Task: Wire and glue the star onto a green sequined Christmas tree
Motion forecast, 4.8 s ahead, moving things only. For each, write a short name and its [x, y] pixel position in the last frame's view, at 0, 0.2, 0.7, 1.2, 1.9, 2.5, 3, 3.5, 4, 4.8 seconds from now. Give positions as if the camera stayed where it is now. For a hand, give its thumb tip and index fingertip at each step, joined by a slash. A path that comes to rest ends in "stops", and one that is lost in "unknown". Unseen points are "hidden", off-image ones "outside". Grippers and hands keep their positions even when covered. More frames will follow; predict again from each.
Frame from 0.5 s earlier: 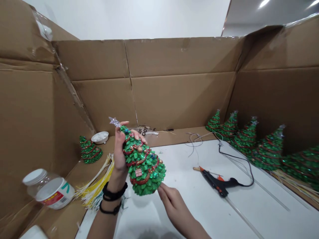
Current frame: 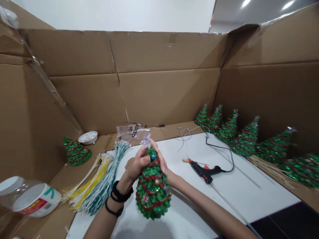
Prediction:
green sequined Christmas tree: [153, 187] [160, 182] [162, 176] stops
clear star topper with wire: [147, 141] [164, 153] [161, 160] [160, 155] [162, 152] stops
black and orange hot glue gun: [203, 172] [203, 172] [203, 172] [203, 172] [217, 129] [190, 153] [186, 155] stops
left hand: [148, 157]/[156, 151] [168, 167]/[170, 160] [162, 169]/[169, 168] [161, 166]/[167, 165] [163, 153]/[164, 154] [165, 150]/[168, 152] stops

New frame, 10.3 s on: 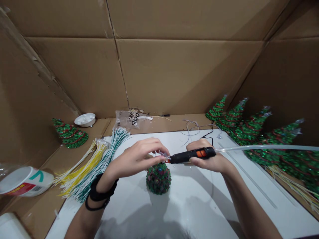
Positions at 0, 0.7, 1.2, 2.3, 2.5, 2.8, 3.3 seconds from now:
black and orange hot glue gun: [191, 155] [192, 156] [192, 156] [185, 175] [204, 184] stops
left hand: [167, 158]/[170, 160] [167, 159]/[170, 160] [166, 158]/[169, 159] [164, 159]/[163, 159] [163, 159]/[161, 158] [162, 158]/[160, 158] [163, 160]/[158, 160]
right hand: [184, 159]/[199, 159] [185, 159]/[199, 161] [186, 159]/[200, 160] [193, 173]/[181, 160] [182, 169]/[174, 153] [160, 177]/[154, 156] [158, 174]/[152, 161]

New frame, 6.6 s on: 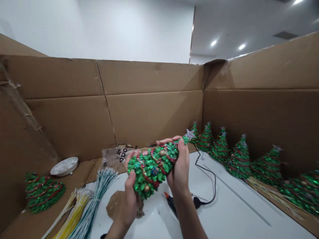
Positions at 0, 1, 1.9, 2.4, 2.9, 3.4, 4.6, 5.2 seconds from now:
green sequined Christmas tree: [152, 167] [189, 165] [161, 201] [148, 222] [147, 214] stops
clear star topper with wire: [190, 135] [230, 134] [189, 156] [140, 206] [146, 187] stops
bundle of green and white wires: [95, 204] [95, 204] [95, 204] [95, 204] [95, 207] [96, 210] [130, 190] [124, 209]
single green and white wire: hidden hidden hidden hidden hidden hidden [164, 169] [194, 165]
left hand: [127, 164]/[134, 153] [165, 181]/[166, 195] unknown
right hand: [180, 138]/[174, 139] [222, 137]/[208, 145] [177, 171]/[168, 177] [137, 218]/[136, 214] [163, 170]/[156, 171] [179, 147]/[177, 137] [182, 150]/[180, 152] [225, 138]/[229, 144]

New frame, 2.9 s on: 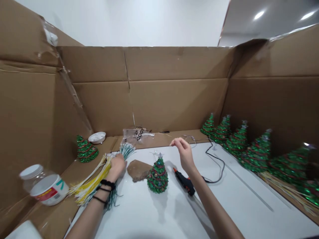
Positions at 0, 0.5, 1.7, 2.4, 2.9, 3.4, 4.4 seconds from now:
bundle of green and white wires: [119, 169] [122, 166] [150, 153] [145, 164] [120, 162] [124, 166] [122, 174]
single green and white wire: hidden hidden [179, 139] [206, 144] [230, 138] [249, 130] [209, 133]
single green and white wire: hidden hidden hidden hidden hidden [239, 120] [198, 147]
right hand: [177, 144]/[171, 146] [195, 124]/[194, 117] [198, 126]/[195, 129] [244, 121]/[247, 127] [259, 125]/[261, 127] [203, 131]/[200, 132] [237, 122]/[234, 123]

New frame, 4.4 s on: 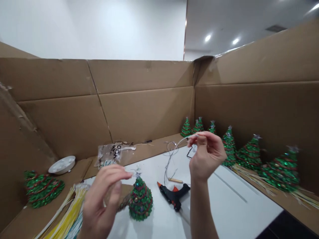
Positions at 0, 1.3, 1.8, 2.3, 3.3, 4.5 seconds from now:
single green and white wire: [177, 145] [201, 124] [271, 150] [204, 138] outside [140, 196]
single green and white wire: [168, 163] [169, 159] [162, 145] [161, 156] hidden hidden
left hand: [119, 181]/[130, 178] [167, 144]/[165, 143] [149, 137]/[150, 140] [143, 137]/[145, 138] [150, 184]/[151, 186] [143, 171]/[148, 168]
right hand: [197, 131]/[195, 132] [230, 130]/[229, 130] outside/[307, 155] [229, 132]/[226, 136] [147, 177]/[153, 180] [139, 179]/[130, 175]

